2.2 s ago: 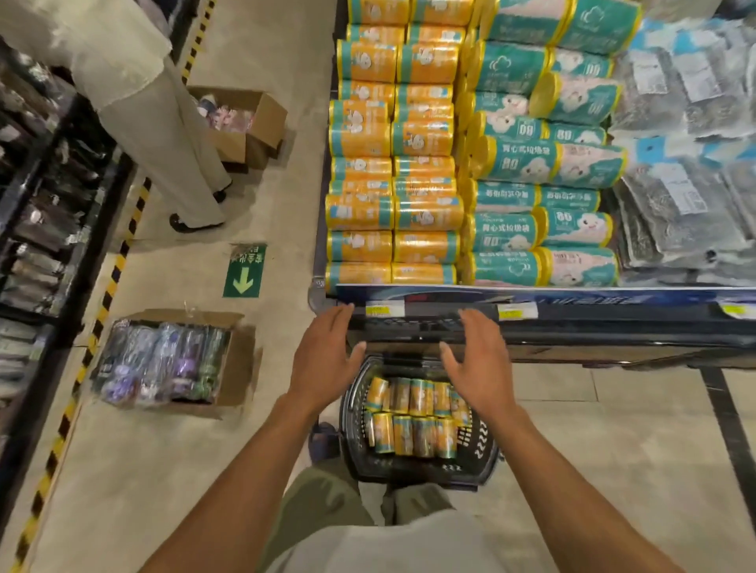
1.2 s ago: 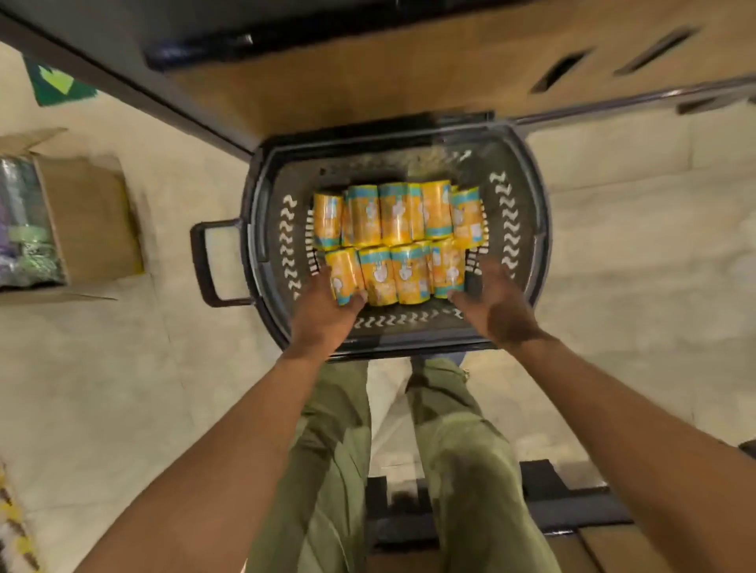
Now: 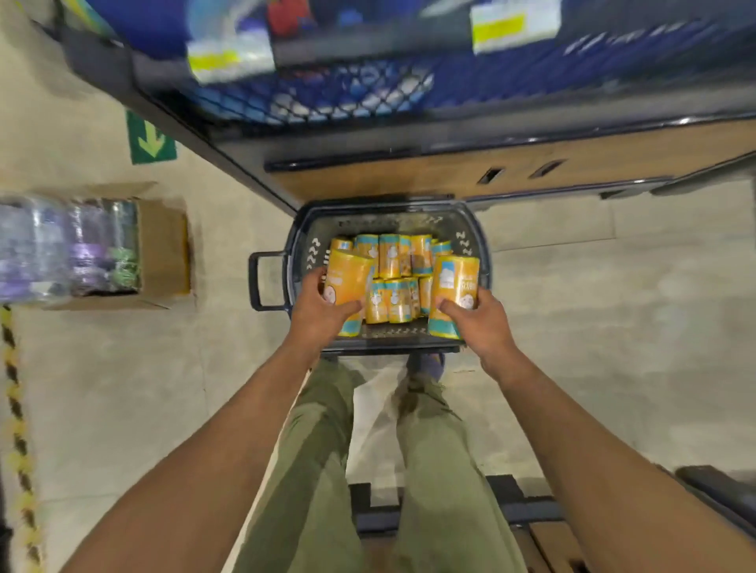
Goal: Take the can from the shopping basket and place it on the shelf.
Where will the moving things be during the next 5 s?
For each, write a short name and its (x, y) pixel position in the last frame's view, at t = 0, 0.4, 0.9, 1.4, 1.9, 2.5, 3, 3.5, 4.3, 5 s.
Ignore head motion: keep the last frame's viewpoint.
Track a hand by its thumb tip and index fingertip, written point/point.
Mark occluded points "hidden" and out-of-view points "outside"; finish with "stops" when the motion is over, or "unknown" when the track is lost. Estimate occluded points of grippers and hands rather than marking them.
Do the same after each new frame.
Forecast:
orange can with teal band: (347, 289) (268, 257) outside outside outside outside stops
orange can with teal band: (454, 295) (490, 247) outside outside outside outside stops
orange can with teal band: (377, 301) (377, 301) (377, 301) (377, 301) (377, 301) (377, 301) (377, 301) (377, 301) (372, 302) (145, 286)
orange can with teal band: (399, 300) (399, 300) (399, 300) (399, 300) (399, 300) (399, 300) (399, 300) (399, 300) (404, 303) (346, 290)
left hand: (365, 304)/(334, 279) (287, 263)/(228, 228) outside outside outside outside (237, 244)/(216, 198) (365, 300)/(352, 293) (380, 298)/(368, 293) (116, 276)/(131, 260)
right hand: (436, 303)/(451, 297) (465, 262)/(495, 234) outside outside outside outside (400, 233)/(433, 176) (399, 298)/(423, 291) (392, 304)/(413, 294) (312, 288)/(371, 258)

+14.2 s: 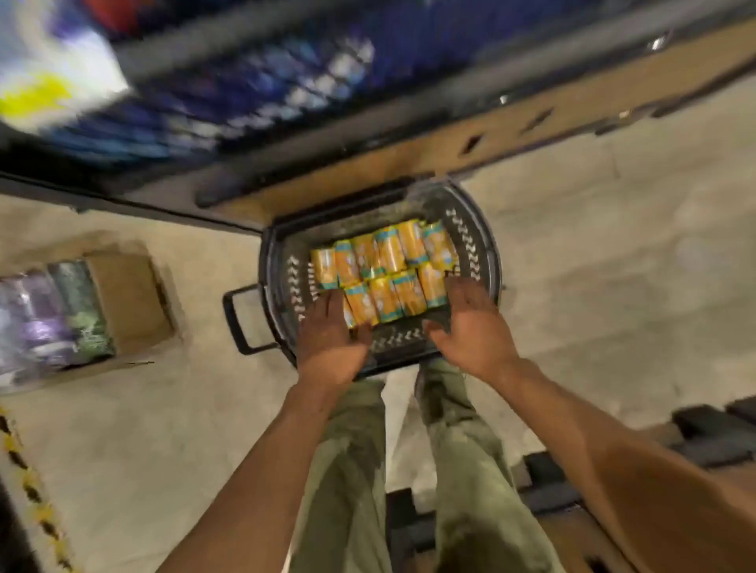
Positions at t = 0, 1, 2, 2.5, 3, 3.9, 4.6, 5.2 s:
orange can with teal band: (360, 305) (368, 309) (157, 480) hidden hidden outside outside outside
orange can with teal band: (410, 292) (413, 299) (380, 434) (42, 20) hidden outside outside outside
left hand: (371, 322)/(342, 293) (381, 295)/(358, 294) (161, 486)/(146, 411) unknown
right hand: (428, 320)/(450, 284) (396, 295)/(415, 282) (318, 459)/(378, 381) unknown

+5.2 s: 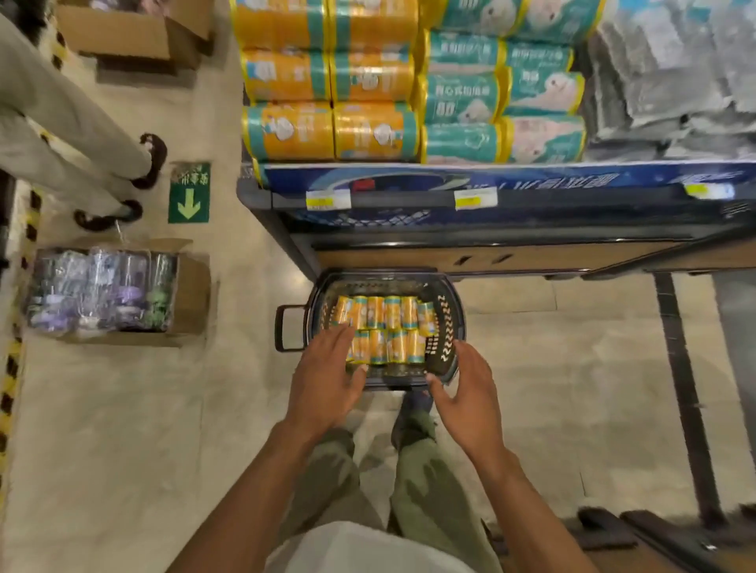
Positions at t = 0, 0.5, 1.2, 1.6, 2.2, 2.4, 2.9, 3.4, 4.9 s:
orange can with teal band: (378, 346) (378, 346) (376, 349) (374, 350) (341, 329) (313, 297) (262, 137) outside outside
orange can with teal band: (428, 318) (428, 318) (416, 320) (418, 331) (416, 347) (408, 320) (418, 166) outside outside
left hand: (367, 369)/(354, 332) (385, 348)/(374, 333) (385, 352)/(370, 347) (383, 354)/(368, 347) (350, 333)/(333, 321) (322, 298)/(305, 284) (285, 143)/(242, 107) outside outside
right hand: (431, 375)/(452, 342) (419, 339)/(427, 330) (412, 327)/(419, 310) (410, 332)/(423, 321) (410, 343)/(435, 322) (405, 312)/(430, 288) (422, 144)/(439, 130) outside (386, 9)/outside

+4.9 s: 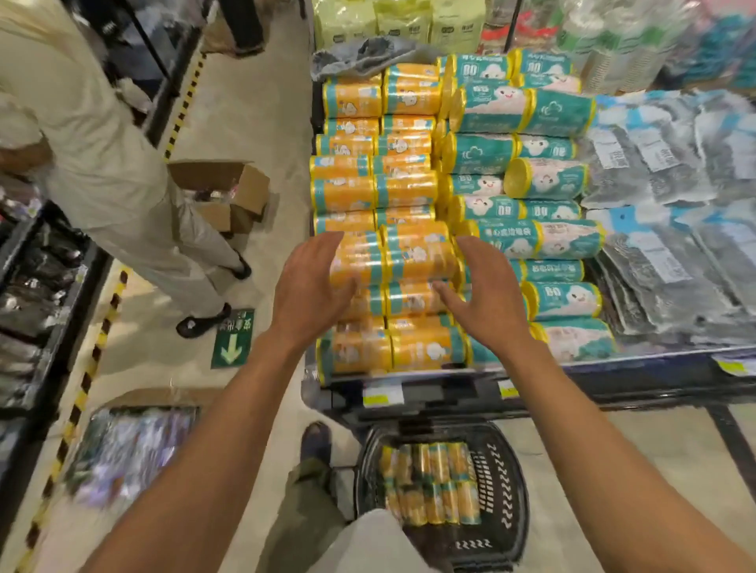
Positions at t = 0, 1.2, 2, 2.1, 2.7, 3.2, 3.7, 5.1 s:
orange can with teal band: (389, 463) (389, 463) (394, 461) (396, 461) (423, 493) (396, 565) (385, 484) (352, 217)
orange can with teal band: (458, 461) (458, 461) (458, 460) (459, 461) (474, 502) (484, 548) (487, 456) (407, 215)
left hand: (355, 273)/(338, 236) (452, 535)/(437, 512) (408, 470)/(388, 457) (408, 468)/(390, 458) (429, 496)/(411, 480) (400, 557)/(392, 540) (396, 497)/(377, 449) (348, 239)/(347, 202)
right hand: (439, 281)/(462, 243) (507, 530)/(514, 498) (452, 469)/(460, 467) (452, 469)/(462, 467) (465, 510)/(472, 506) outside/(489, 548) (487, 483)/(493, 452) (412, 234)/(408, 192)

